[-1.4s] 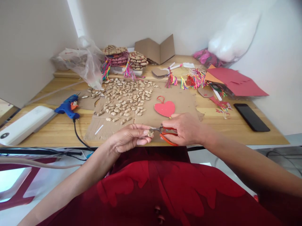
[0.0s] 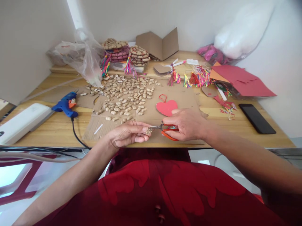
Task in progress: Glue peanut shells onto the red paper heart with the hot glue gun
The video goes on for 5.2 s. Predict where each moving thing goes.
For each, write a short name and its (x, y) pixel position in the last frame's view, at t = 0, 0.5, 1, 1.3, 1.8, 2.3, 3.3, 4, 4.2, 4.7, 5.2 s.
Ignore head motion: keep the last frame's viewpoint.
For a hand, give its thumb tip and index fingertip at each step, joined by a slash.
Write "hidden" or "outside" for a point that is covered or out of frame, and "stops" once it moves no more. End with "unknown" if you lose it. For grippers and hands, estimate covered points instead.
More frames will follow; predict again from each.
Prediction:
left hand: (147, 132)/(151, 129) (147, 133)/(150, 130) (147, 133)/(150, 132) (148, 134)/(151, 132) (146, 134)/(152, 129) (146, 130)/(148, 122) (144, 126)/(147, 126) (143, 125)/(147, 122) (138, 120)/(142, 116) (143, 127)/(147, 125) (141, 124)/(146, 122)
right hand: (164, 133)/(173, 129) (163, 133)/(173, 128) (164, 133)/(175, 130) (165, 134)/(176, 131) (166, 128)/(176, 128) (167, 131)/(175, 131) (170, 130)/(174, 131) stops

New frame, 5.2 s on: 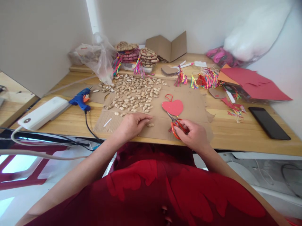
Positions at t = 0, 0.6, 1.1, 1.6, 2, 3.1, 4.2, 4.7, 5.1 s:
red-handled scissors: (176, 124) (175, 125) (203, 107) (206, 106) stops
red paper heart with tassel: (173, 107) (173, 107) (173, 107) (171, 107) (173, 101) (176, 109) stops
peanut shell: (151, 125) (151, 125) (137, 127) (137, 120) (136, 114) stops
left hand: (147, 120)/(152, 119) (145, 115)/(146, 111) (139, 122)/(141, 119) (138, 127)/(142, 124) (129, 115)/(130, 111) (129, 123)/(133, 117) (131, 124)/(135, 118) (104, 97)/(106, 90) (104, 93)/(105, 88)
right hand: (176, 128)/(178, 129) (176, 130)/(176, 125) (204, 111)/(208, 108) (172, 107)/(178, 102) (176, 97)/(181, 93) (182, 104)/(183, 103) stops

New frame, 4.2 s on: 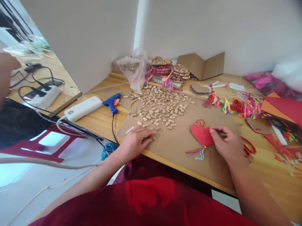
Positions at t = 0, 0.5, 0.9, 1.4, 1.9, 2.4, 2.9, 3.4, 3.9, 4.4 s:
left hand: (152, 139)/(158, 134) (132, 105)/(135, 98) (132, 101)/(134, 96) (133, 100)/(136, 97) (139, 121)/(142, 118) (143, 123)/(147, 121) (146, 125)/(150, 122) stops
right hand: (211, 129)/(211, 129) (210, 129)/(210, 129) (211, 128)/(210, 129) (210, 129)/(209, 129) (214, 128)/(214, 128) (214, 128)/(213, 128) (213, 128)/(212, 129) (214, 128)/(212, 128) (178, 147)/(177, 148) (217, 144)/(213, 139)

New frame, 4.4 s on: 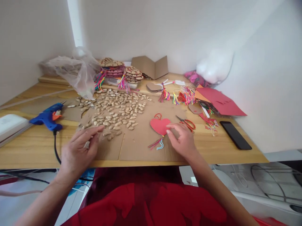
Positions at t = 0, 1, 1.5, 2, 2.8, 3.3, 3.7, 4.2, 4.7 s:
blue hot glue gun: (48, 117) (48, 117) (48, 117) (48, 117) (48, 117) (48, 117) (46, 117) (48, 109) (166, 99)
left hand: (99, 135)/(103, 128) (105, 139)/(111, 132) unknown
right hand: (169, 131)/(166, 128) (172, 132)/(170, 133) (164, 141)/(160, 138) (165, 143)/(161, 141) (170, 135)/(167, 137) (140, 127)/(139, 124) (27, 130)/(54, 124) (29, 118)/(51, 122) (170, 121)/(164, 105)

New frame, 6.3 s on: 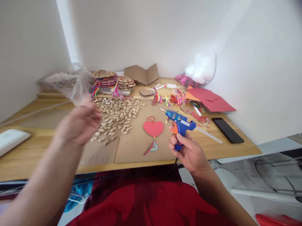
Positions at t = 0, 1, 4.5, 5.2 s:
red paper heart with tassel: (153, 129) (153, 129) (158, 130) (153, 135)
blue hot glue gun: (180, 126) (170, 127) (199, 97) (176, 112)
right hand: (177, 134)/(176, 133) (161, 135)/(165, 139) (195, 106)/(198, 107) (172, 114)/(171, 113)

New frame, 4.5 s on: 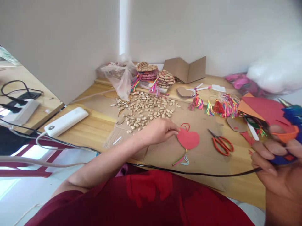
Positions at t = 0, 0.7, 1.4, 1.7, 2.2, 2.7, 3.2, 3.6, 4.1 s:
red paper heart with tassel: (188, 139) (179, 141) stops
blue hot glue gun: (292, 129) (227, 131) (202, 128) (204, 128) (212, 123) (161, 110) (158, 104) (150, 95) (150, 93)
left hand: (176, 132)/(179, 133) (168, 118)/(174, 113) (167, 120)/(175, 117) (173, 127)/(179, 126) (184, 149)/(178, 143) (188, 170)/(182, 163) (101, 108)/(101, 109) (128, 120)/(131, 115) (114, 105)/(115, 108)
right hand: (275, 139)/(279, 141) (221, 133)/(217, 130) (192, 131)/(192, 129) (193, 132)/(194, 130) (199, 128)/(199, 125) (163, 113)/(157, 117) (156, 111)/(155, 115) (148, 101)/(145, 104) (142, 100)/(142, 99)

